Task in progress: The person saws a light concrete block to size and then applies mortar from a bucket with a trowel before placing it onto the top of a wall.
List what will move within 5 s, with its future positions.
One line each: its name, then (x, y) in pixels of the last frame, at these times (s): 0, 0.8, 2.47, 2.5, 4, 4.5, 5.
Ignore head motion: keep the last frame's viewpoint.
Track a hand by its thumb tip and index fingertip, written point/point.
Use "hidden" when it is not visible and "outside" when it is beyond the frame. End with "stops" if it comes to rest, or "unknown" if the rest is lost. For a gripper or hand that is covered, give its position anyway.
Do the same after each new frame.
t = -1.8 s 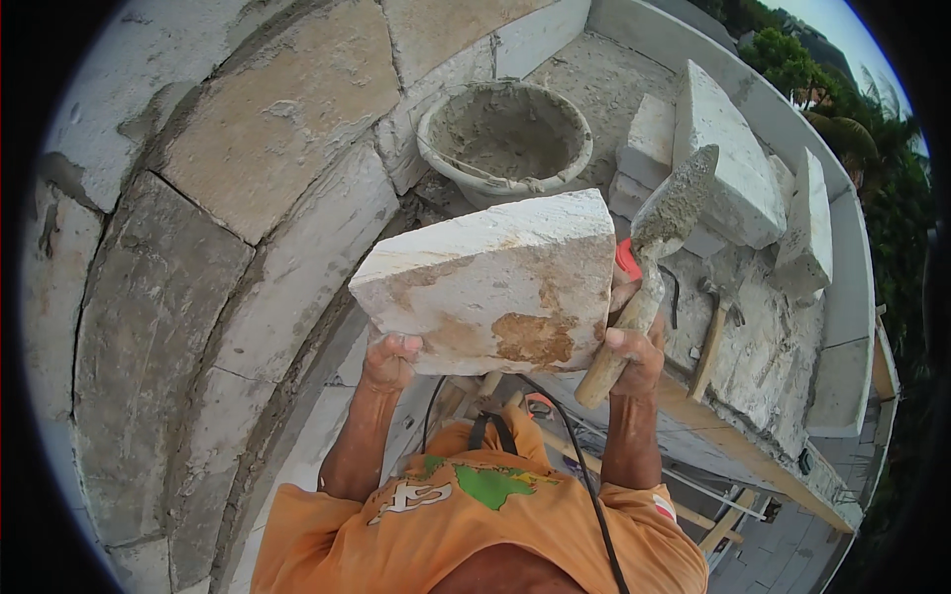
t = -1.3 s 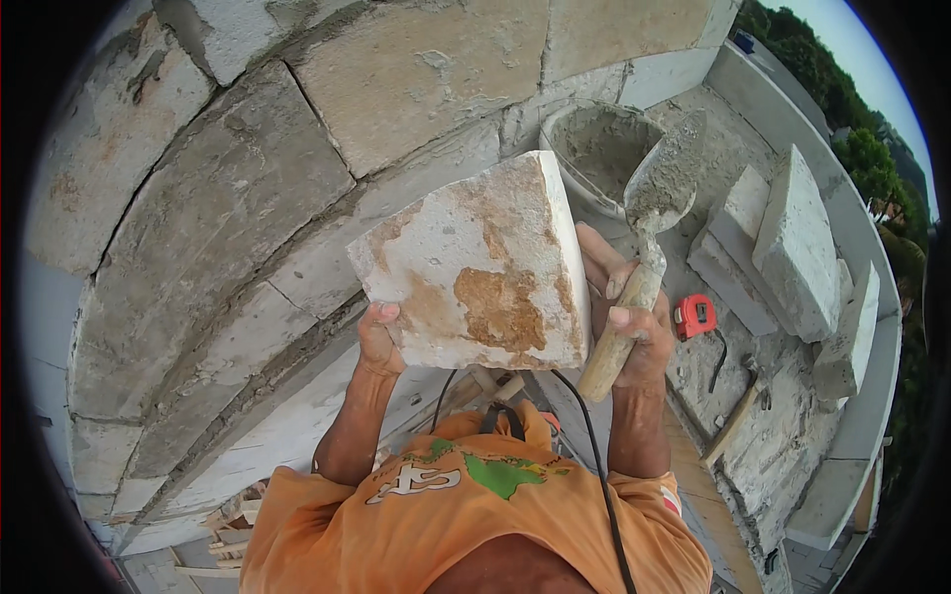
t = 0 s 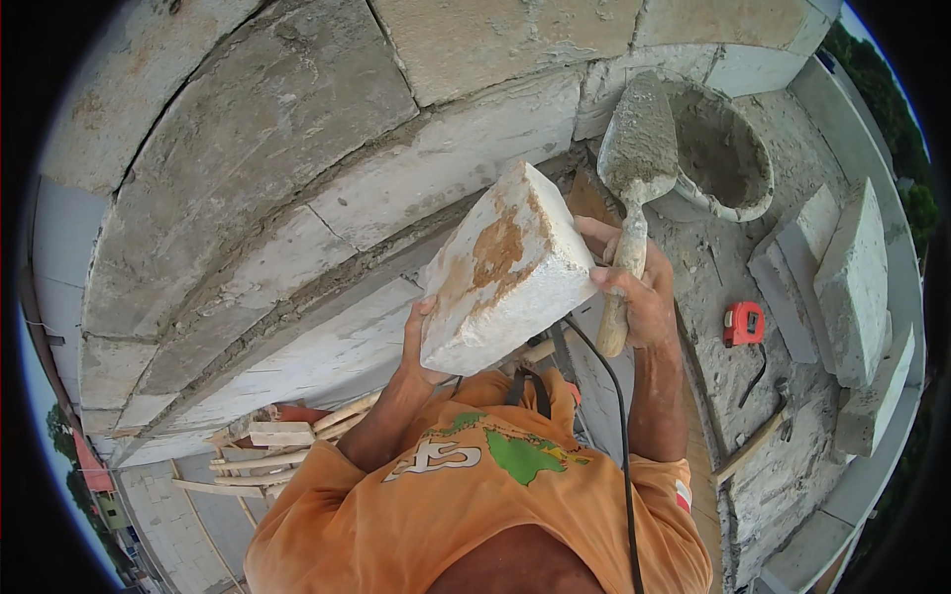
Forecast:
white concrete block with brown stains: (502, 270) (492, 277) (477, 281) (477, 283) (473, 274) (476, 284) (479, 277)
wooden-handled trowel: (636, 186) (561, 293) (588, 252) (587, 253) (582, 240) (595, 226) (624, 234)
left hand: (429, 299)/(468, 280) (456, 293)/(458, 285) (449, 298)/(425, 270) (447, 300)/(424, 272) (428, 295)/(421, 266) (427, 301)/(423, 268) (441, 310)/(411, 260)
right hand: (601, 277)/(597, 238) (595, 341)/(602, 323) (594, 298)/(598, 284) (594, 298)/(599, 284) (610, 290)/(614, 275) (613, 279)/(615, 264) (613, 288)/(624, 271)

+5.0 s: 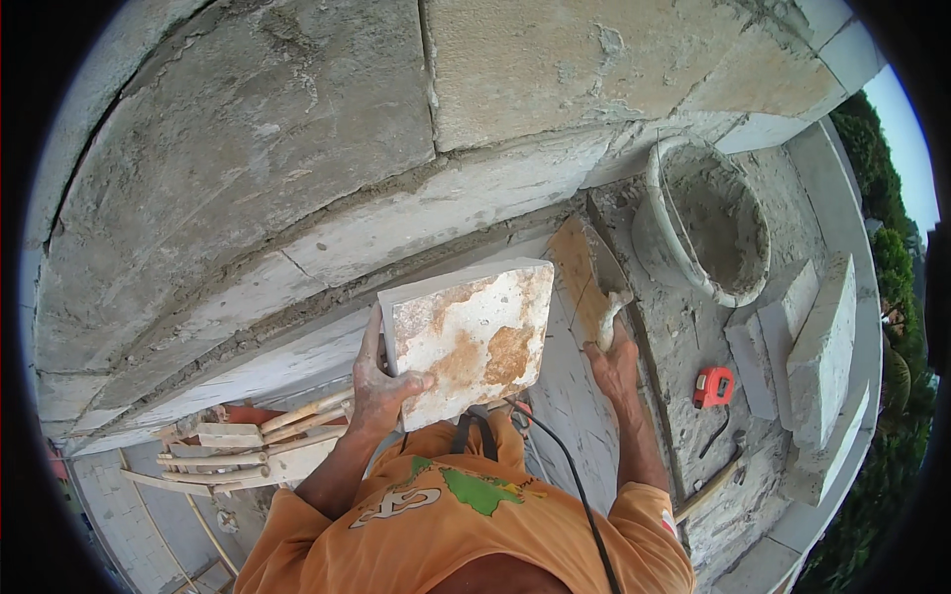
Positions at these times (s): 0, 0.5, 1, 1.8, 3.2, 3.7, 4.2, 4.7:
white concrete block with brown stains: (468, 339) (494, 318) (490, 322) (462, 324) (484, 309) (520, 305) (583, 327) (577, 336)
wooden-handled trowel: (611, 290) (623, 274) (635, 262) (526, 302) (670, 299) (667, 271) (713, 317) (698, 323)
left hand: (430, 378)/(391, 308) (441, 378)/(382, 271) (402, 371)/(397, 287) (450, 362)/(404, 294) (405, 339)/(409, 288) (405, 317)/(438, 265) (466, 313)/(493, 259) (490, 314)/(517, 278)
right hand: (593, 343)/(606, 326) (583, 345)/(579, 296) (602, 354)/(589, 283) (545, 360)/(553, 341) (613, 344)/(623, 318) (619, 351)/(620, 297) (665, 387)/(673, 353) (639, 395)/(654, 367)

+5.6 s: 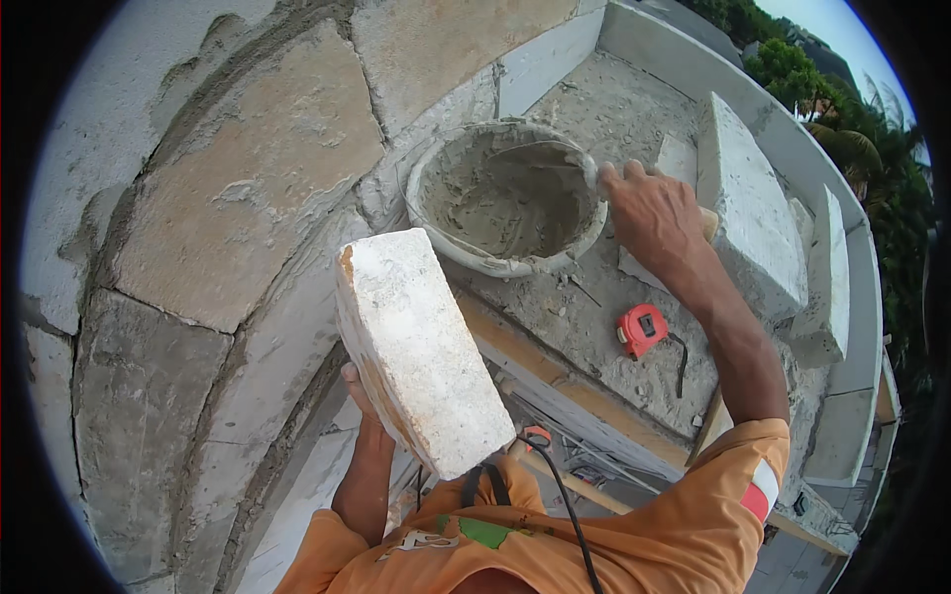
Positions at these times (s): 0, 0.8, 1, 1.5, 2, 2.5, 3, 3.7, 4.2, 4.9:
white concrete block with brown stains: (419, 350) (421, 356) (419, 350) (430, 345) (431, 319) (419, 314) (387, 310) (387, 326) (382, 357) (398, 306)
wooden-handled trowel: (580, 166) (531, 202) (523, 216) (530, 221) (539, 218) (499, 246) (516, 314) (564, 171) (507, 212) (542, 192)
left hand: (349, 370)/(390, 317) (350, 360)/(380, 310) (349, 361)/(380, 308) (355, 371)/(386, 326) (364, 364)/(397, 317) (350, 371)/(389, 321) (337, 373)/(364, 323) (333, 381)/(361, 338) (332, 382)/(366, 340) (345, 366)/(367, 319)
right hand: (623, 201)/(619, 182) (568, 202)/(570, 205) (569, 205)/(567, 205) (577, 214)/(590, 214) (593, 280)/(593, 245) (535, 311)/(536, 277) (556, 353)/(554, 331) (615, 216)/(606, 190) (546, 223)/(549, 225) (611, 225)/(610, 222)

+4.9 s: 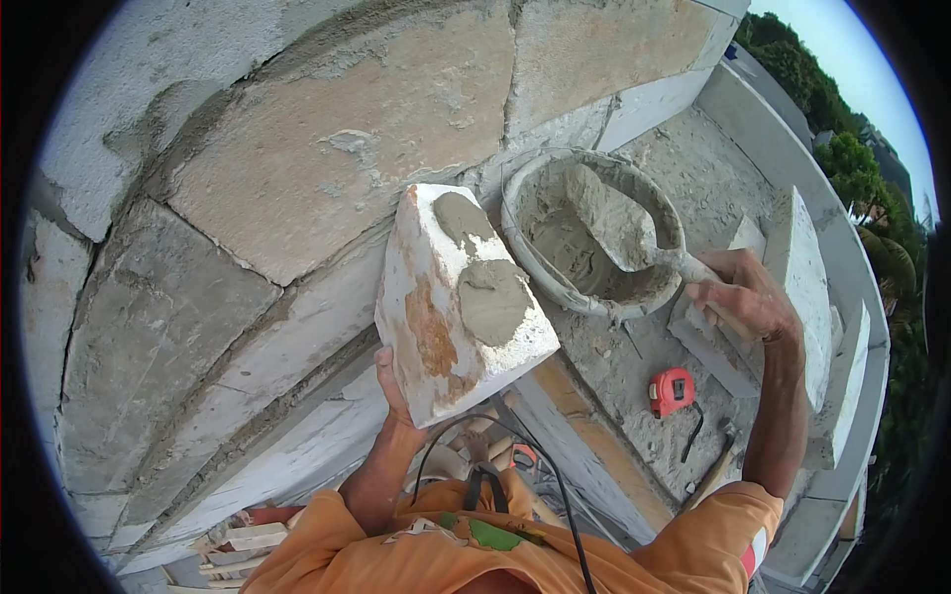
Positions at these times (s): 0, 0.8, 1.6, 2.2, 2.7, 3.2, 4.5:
white concrete block with brown stains: (458, 304) (461, 306) (463, 331) (461, 348) (446, 351) (435, 359) (458, 343)
wooden-handled trowel: (639, 242) (606, 328) (609, 327) (530, 313) (604, 351) (607, 220) (552, 268)
left hand: (387, 349)/(420, 307) (390, 351)/(433, 313) (400, 368)/(436, 339) (404, 384)/(444, 361) (384, 388)/(431, 358) (381, 379)/(433, 361) (410, 370)/(446, 356)
right hand: (693, 296)/(689, 290) (639, 399)/(656, 375) (634, 413)/(653, 363) (560, 367)/(567, 336) (599, 396)/(619, 367) (639, 250)/(637, 248) (596, 353)/(599, 309)

